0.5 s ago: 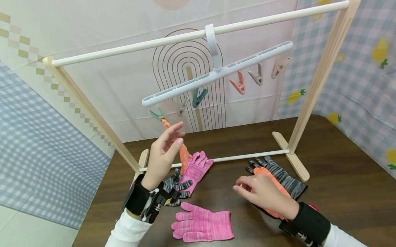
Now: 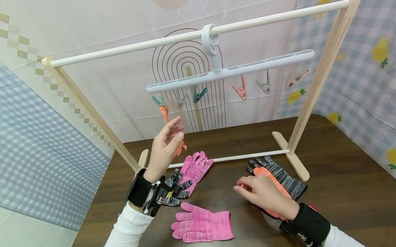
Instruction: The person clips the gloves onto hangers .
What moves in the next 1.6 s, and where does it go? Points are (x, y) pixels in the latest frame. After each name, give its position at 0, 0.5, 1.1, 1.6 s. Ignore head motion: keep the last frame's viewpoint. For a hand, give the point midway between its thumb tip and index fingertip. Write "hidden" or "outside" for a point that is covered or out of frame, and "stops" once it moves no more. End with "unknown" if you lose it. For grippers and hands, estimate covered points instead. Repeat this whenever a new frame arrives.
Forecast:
left hand: (182, 127) (184, 120) (183, 114) unknown

